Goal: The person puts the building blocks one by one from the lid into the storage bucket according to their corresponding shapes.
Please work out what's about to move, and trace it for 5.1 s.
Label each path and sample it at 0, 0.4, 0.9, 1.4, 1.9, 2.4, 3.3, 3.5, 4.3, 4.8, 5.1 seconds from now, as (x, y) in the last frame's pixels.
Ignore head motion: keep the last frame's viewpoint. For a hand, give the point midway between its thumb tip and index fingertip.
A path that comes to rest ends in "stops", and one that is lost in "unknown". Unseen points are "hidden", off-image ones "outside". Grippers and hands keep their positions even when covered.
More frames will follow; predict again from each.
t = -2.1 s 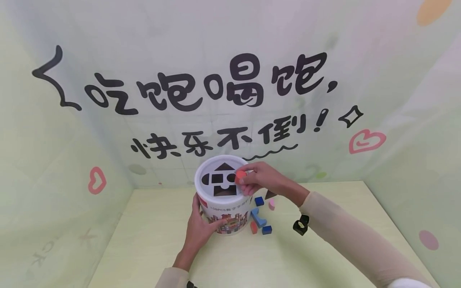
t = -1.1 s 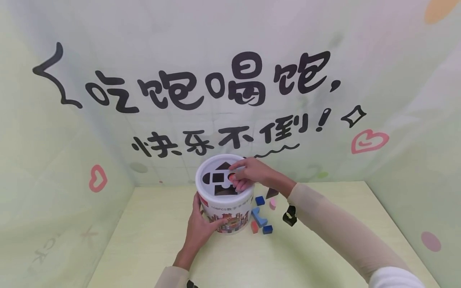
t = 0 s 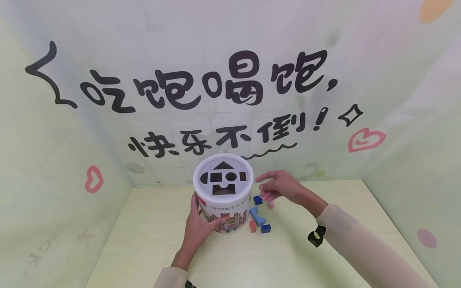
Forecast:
orange-red rectangular block: (253, 226) (253, 226) (253, 226) (253, 226) (253, 225) (253, 224) (255, 215) (256, 211) (254, 195) (248, 174) (243, 171)
right hand: (251, 184) (249, 198) (247, 210) (245, 218) (244, 224) (245, 227) (245, 217) (246, 214) (244, 197) (239, 178) (235, 175)

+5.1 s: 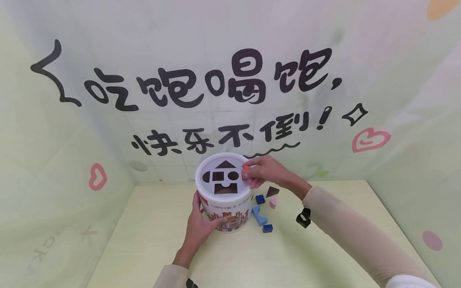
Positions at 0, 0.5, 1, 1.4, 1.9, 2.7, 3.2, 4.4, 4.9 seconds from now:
dark brown triangular block: (272, 192) (272, 192) (272, 192) (272, 192) (272, 192) (270, 191) (271, 189) (265, 179) (265, 169)
right hand: (237, 174) (239, 171) (254, 165) (260, 170) (268, 182) (266, 192) (268, 190) (261, 181) (261, 171)

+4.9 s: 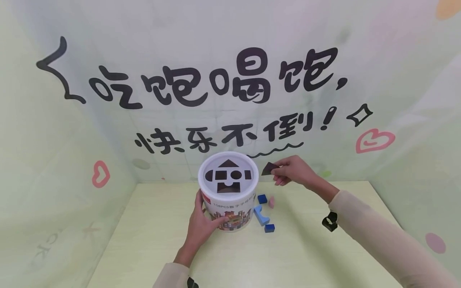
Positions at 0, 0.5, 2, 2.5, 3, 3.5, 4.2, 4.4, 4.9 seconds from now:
dark brown triangular block: (269, 169) (254, 158) (229, 164) hidden hidden hidden hidden hidden hidden
right hand: (264, 171) (250, 161) (227, 163) (240, 160) (256, 163) (256, 185) (255, 204) (254, 209) (254, 216)

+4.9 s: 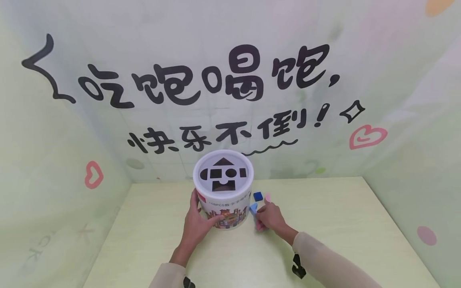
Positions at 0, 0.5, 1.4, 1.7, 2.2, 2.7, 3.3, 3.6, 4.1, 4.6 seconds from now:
light blue arch block: (254, 209) (255, 210) (256, 209) (259, 204) (260, 200) (261, 200) (258, 190) (257, 189) (245, 179) (226, 182)
right hand: (249, 214) (252, 211) (252, 210) (255, 206) (257, 202) (258, 202) (257, 192) (256, 191) (243, 181) (224, 183)

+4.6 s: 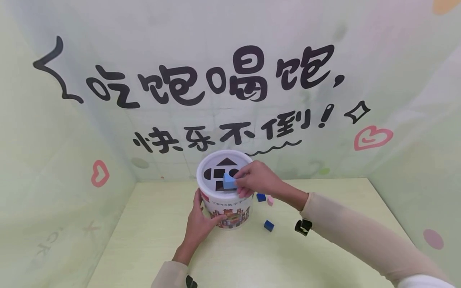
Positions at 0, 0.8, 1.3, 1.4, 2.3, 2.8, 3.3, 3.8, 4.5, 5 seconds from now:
dark blue rectangular block: (269, 226) (269, 226) (269, 226) (269, 226) (269, 226) (269, 226) (269, 226) (269, 226) (268, 219) (265, 203)
right hand: (227, 183) (220, 186) (234, 180) (238, 180) (259, 198) (265, 212) (264, 223) (261, 226) (259, 220) (256, 205)

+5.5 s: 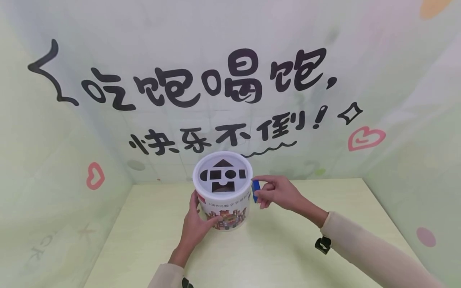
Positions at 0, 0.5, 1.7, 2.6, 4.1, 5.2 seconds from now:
dark blue rectangular block: (256, 186) (249, 175) (241, 168) hidden hidden hidden
right hand: (246, 188) (240, 176) (232, 170) (248, 161) (260, 188) (258, 198)

